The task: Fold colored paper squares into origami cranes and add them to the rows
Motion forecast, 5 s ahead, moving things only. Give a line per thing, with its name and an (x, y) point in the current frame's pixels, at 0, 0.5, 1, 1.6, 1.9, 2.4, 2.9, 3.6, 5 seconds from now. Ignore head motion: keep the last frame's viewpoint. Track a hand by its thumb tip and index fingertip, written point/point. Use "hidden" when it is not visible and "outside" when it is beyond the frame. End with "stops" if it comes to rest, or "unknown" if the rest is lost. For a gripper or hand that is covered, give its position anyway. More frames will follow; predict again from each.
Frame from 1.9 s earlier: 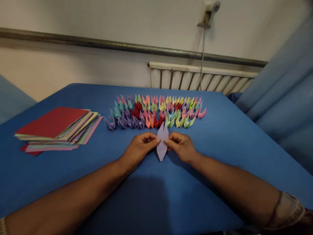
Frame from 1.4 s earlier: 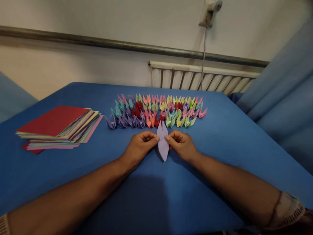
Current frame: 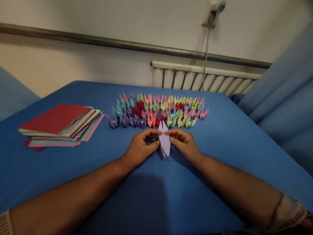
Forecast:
lavender paper origami crane: (165, 139) (164, 140) (164, 141) (163, 144) (165, 146) (165, 148) (163, 141) (163, 134) (164, 132)
left hand: (162, 142)/(162, 135) (162, 138)/(160, 138) (163, 140)/(158, 141) (165, 140)/(162, 137) (168, 146)/(164, 141) (168, 146)/(162, 139) (163, 137)/(154, 136) (168, 144)/(167, 145) (165, 140)/(163, 139)
right hand: (168, 138)/(166, 135) (166, 139)/(167, 137) (165, 138)/(168, 138) (163, 142)/(170, 145) (164, 142)/(169, 147) (168, 135)/(168, 147) (165, 139)/(169, 141) (167, 145)/(164, 144) (167, 140)/(167, 138)

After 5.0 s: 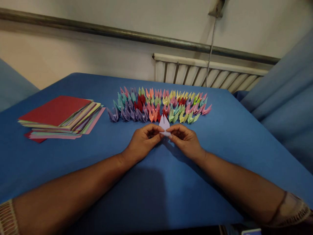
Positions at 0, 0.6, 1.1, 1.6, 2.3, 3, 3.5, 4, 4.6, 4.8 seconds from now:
lavender paper origami crane: (165, 127) (166, 133) (166, 136) (167, 134) (164, 130) (165, 131) (169, 130) (165, 133) (168, 131) (167, 132)
left hand: (166, 135)/(164, 133) (167, 136)/(164, 133) (167, 136)/(163, 139) (168, 137)/(163, 141) (165, 133)/(164, 135) (165, 132)/(164, 135) (168, 135)/(168, 133) (170, 139)/(164, 134) stops
right hand: (168, 135)/(168, 133) (166, 136)/(171, 138) (166, 135)/(170, 141) (167, 132)/(172, 139) (170, 133)/(169, 136) (166, 135)/(168, 136) (172, 132)/(171, 135) (169, 135)/(168, 140) (167, 136)/(169, 138) (167, 135)/(170, 137)

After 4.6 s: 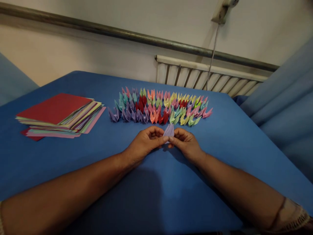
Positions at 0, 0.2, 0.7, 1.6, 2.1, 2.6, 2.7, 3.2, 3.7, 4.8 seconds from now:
lavender paper origami crane: (169, 133) (168, 134) (169, 133) (163, 133) (165, 136) (166, 137) (167, 138) (165, 138) (165, 138) (166, 147)
left hand: (170, 139)/(165, 137) (170, 140)/(165, 137) (170, 141)/(166, 137) (168, 136)/(164, 136) (170, 140)/(169, 138) (170, 141)/(169, 144) (170, 142)/(170, 145) (170, 140)/(169, 143) (166, 142)/(167, 143) (169, 151)/(168, 155)

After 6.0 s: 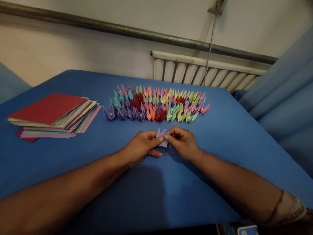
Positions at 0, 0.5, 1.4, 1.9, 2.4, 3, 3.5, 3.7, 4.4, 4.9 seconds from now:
right hand: (164, 136)/(168, 140) (164, 137)/(167, 141) (169, 129)/(167, 133) (165, 137)/(165, 131) (169, 139)/(164, 136) (169, 138)/(166, 136) stops

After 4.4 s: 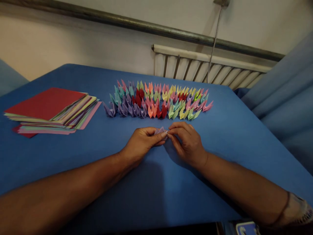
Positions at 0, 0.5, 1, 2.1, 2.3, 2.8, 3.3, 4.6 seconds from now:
right hand: (171, 136)/(168, 135) (171, 136)/(168, 135) (170, 136)/(169, 138) (170, 136)/(167, 138) (170, 137)/(167, 139) (165, 140)/(165, 139) (167, 136)/(166, 138) (166, 137)/(166, 140)

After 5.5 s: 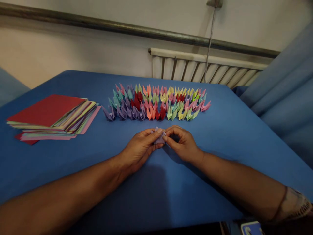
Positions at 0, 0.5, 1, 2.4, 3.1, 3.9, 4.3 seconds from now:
lavender paper origami crane: (159, 135) (160, 131) (162, 129) (163, 132) (164, 138) (164, 137) (162, 136)
left hand: (165, 132)/(165, 133) (165, 134)/(163, 133) (162, 131)/(163, 130) (167, 138)/(164, 132) (163, 135)/(163, 126) (165, 138)/(162, 137) (158, 139)/(160, 139)
right hand: (164, 137)/(166, 140) (162, 137)/(166, 137) (167, 132)/(169, 134) (169, 135)/(169, 135) (167, 136)/(165, 136) (168, 137)/(165, 137) (169, 135)/(168, 135)

